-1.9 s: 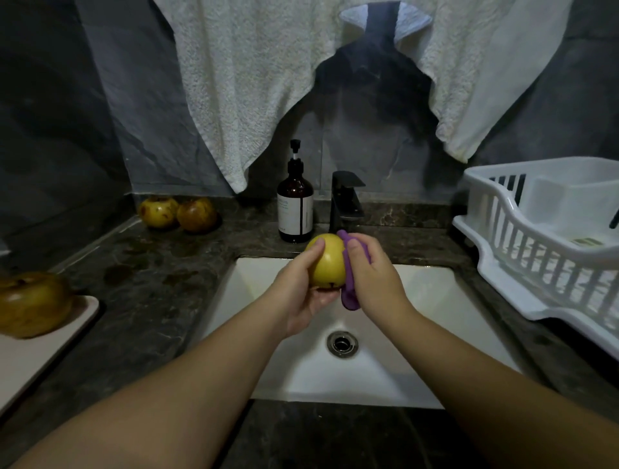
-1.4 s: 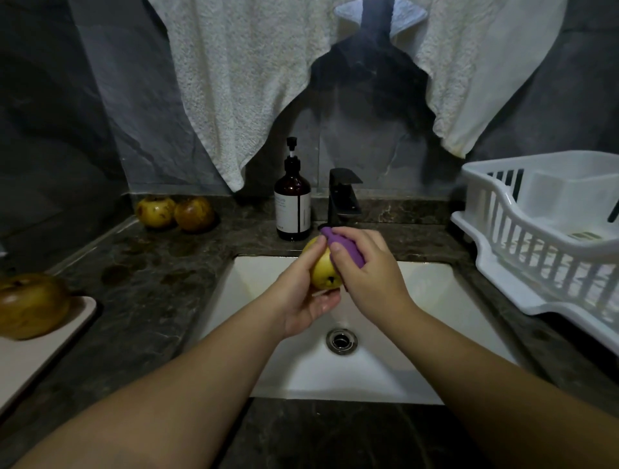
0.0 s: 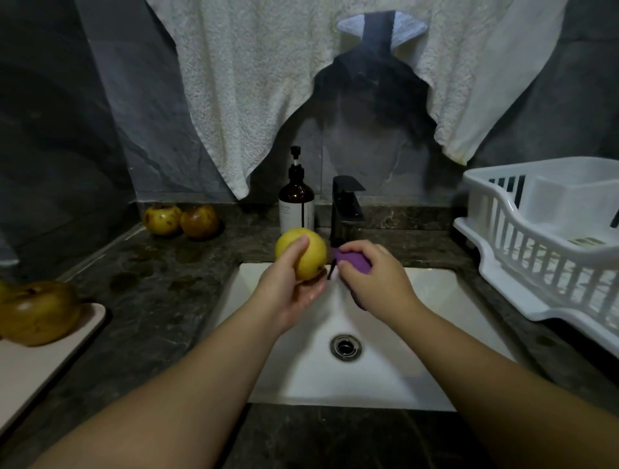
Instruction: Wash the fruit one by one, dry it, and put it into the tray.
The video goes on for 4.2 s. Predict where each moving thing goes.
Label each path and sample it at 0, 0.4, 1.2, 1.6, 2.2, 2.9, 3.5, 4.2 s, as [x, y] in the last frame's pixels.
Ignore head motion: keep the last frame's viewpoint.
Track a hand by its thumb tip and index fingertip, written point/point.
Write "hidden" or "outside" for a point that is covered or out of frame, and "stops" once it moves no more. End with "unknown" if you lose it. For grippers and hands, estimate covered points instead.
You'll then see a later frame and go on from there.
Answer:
yellow apple: [301, 254] [335, 277] [325, 274] [329, 271] [393, 249] [491, 233] [413, 235] [205, 237]
purple cloth: [353, 265] [357, 264] [353, 277] [360, 271] [445, 246] [545, 251] [558, 236] hidden
left hand: [310, 238]/[310, 250] [355, 305]/[332, 251] [347, 303]/[323, 250] [356, 301]/[326, 249] [418, 278]/[383, 224] [527, 255]/[472, 210] [425, 263]/[404, 197] [207, 261]/[187, 233]
right hand: [338, 261]/[337, 247] [345, 265]/[336, 249] [346, 277]/[332, 262] [366, 263]/[350, 237] [447, 220]/[448, 202] [544, 219]/[550, 222] [404, 233]/[405, 221] [200, 230]/[221, 224]

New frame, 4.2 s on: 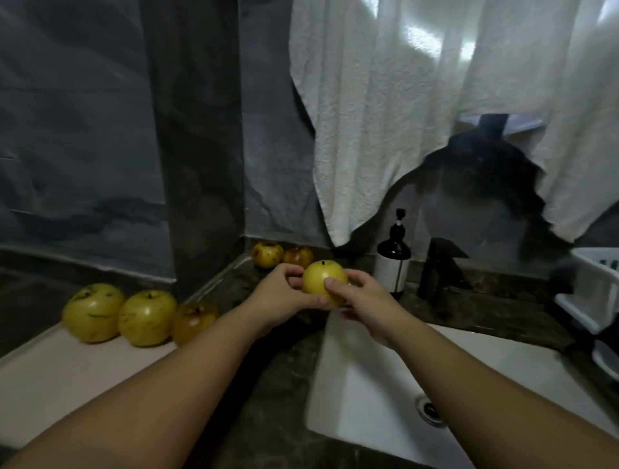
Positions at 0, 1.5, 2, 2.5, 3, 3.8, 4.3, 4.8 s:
yellow apple: [325, 283] [37, 334] [45, 353] [47, 355] [47, 355] hidden hidden hidden
brownish-yellow apple: [298, 258] [298, 258] [298, 258] [298, 258] [298, 258] [309, 257] [395, 302] [451, 326]
left hand: [330, 306]/[304, 275] outside/[23, 318] outside/[30, 331] [105, 248]/[110, 255] [290, 261]/[278, 245] [304, 253]/[301, 256] [399, 290]/[395, 296] [447, 312]/[445, 328]
right hand: [325, 278]/[335, 273] [31, 344]/[79, 306] [40, 368]/[90, 327] [156, 295]/[176, 258] [304, 269]/[314, 247] [296, 270]/[312, 248] [392, 321]/[404, 266] [444, 329]/[450, 308]

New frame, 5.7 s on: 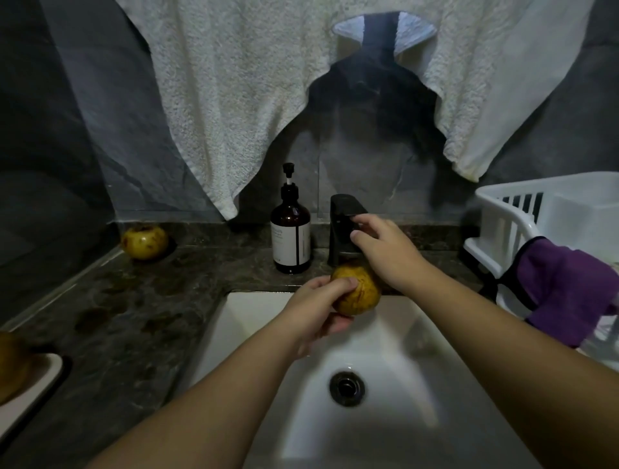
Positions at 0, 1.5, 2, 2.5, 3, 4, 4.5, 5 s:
brownish-yellow apple: [354, 289] [355, 291] [355, 302] [354, 307] [356, 309] [357, 308] [353, 319] [354, 313]
left hand: [356, 279]/[346, 278] [357, 283]/[343, 277] [346, 265]/[359, 297] [346, 269]/[352, 287] [348, 270]/[358, 293] [356, 269]/[356, 290] [347, 273]/[351, 296] [352, 273]/[353, 293]
right hand: [353, 229]/[350, 213] [356, 219]/[351, 220] [354, 275]/[353, 281] [356, 275]/[355, 276] [357, 279]/[357, 282] [358, 273]/[349, 281] [351, 280]/[349, 303] [357, 277]/[352, 284]

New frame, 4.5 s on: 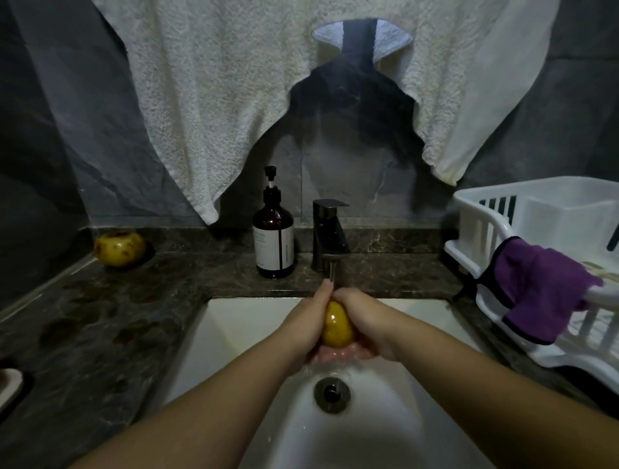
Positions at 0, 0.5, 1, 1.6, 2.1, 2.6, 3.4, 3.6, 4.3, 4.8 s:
brownish-yellow apple: [338, 323] [338, 317] [342, 315] [334, 317] [326, 319] [325, 316] [321, 307] [323, 311] [328, 310] [323, 308]
left hand: [331, 277]/[336, 300] [335, 276]/[337, 296] [344, 273]/[345, 296] [332, 274]/[333, 294] [323, 273]/[321, 293] [321, 276]/[321, 293] [309, 280]/[334, 313] [311, 280]/[336, 315] [319, 284]/[329, 302] [317, 290]/[329, 298]
right hand: [335, 284]/[333, 307] [341, 280]/[335, 288] [344, 276]/[335, 290] [338, 278]/[329, 294] [328, 279]/[320, 290] [328, 278]/[319, 292] [327, 298]/[331, 280] [326, 301]/[330, 291] [332, 300]/[330, 293] [329, 299]/[326, 289]

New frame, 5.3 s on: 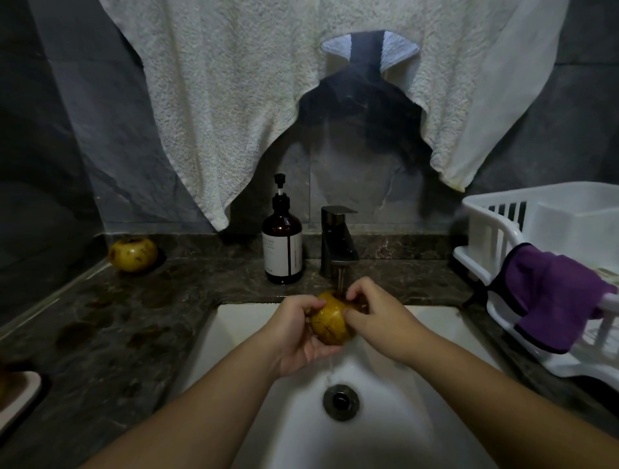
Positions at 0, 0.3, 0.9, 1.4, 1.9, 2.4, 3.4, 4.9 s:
brownish-yellow apple: [332, 319] [341, 308] [341, 307] [337, 308] [342, 310] [346, 307] [335, 311] [338, 311]
left hand: [328, 305]/[338, 312] [335, 284]/[352, 311] [333, 284]/[349, 304] [331, 287]/[341, 299] [340, 279]/[337, 288] [334, 275]/[343, 300] [326, 277]/[329, 293] [320, 278]/[338, 299]
right hand: [339, 309]/[343, 295] [327, 310]/[341, 278] [335, 284]/[341, 276] [336, 281]/[336, 274] [350, 276]/[337, 306] [347, 275]/[343, 281] [337, 279]/[329, 296] [330, 311]/[329, 281]

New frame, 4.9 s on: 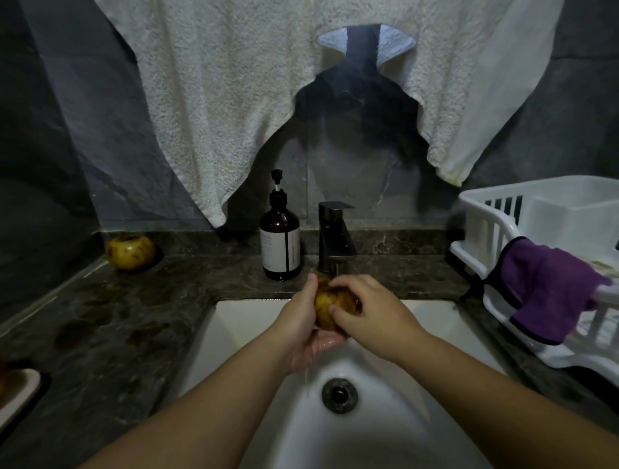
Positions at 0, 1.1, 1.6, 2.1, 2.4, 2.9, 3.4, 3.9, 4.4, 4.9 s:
brownish-yellow apple: [336, 306] [339, 297] [342, 302] [343, 304] [339, 306] [333, 305] [345, 306] [345, 302] [336, 305] [303, 362]
left hand: [318, 274]/[336, 294] [330, 274]/[346, 291] [330, 269]/[330, 279] [336, 267]/[336, 281] [334, 267]/[336, 287] [328, 268]/[330, 282] [335, 267]/[337, 276] [340, 273]/[349, 304] [346, 288]/[341, 306] [318, 392]/[304, 339]
right hand: [328, 306]/[326, 276] [336, 285]/[338, 267] [340, 271]/[336, 273] [343, 265]/[331, 284] [339, 268]/[331, 288] [335, 271]/[327, 289] [346, 270]/[340, 286] [351, 267]/[339, 267] [337, 227]/[325, 211] [390, 399]/[362, 375]

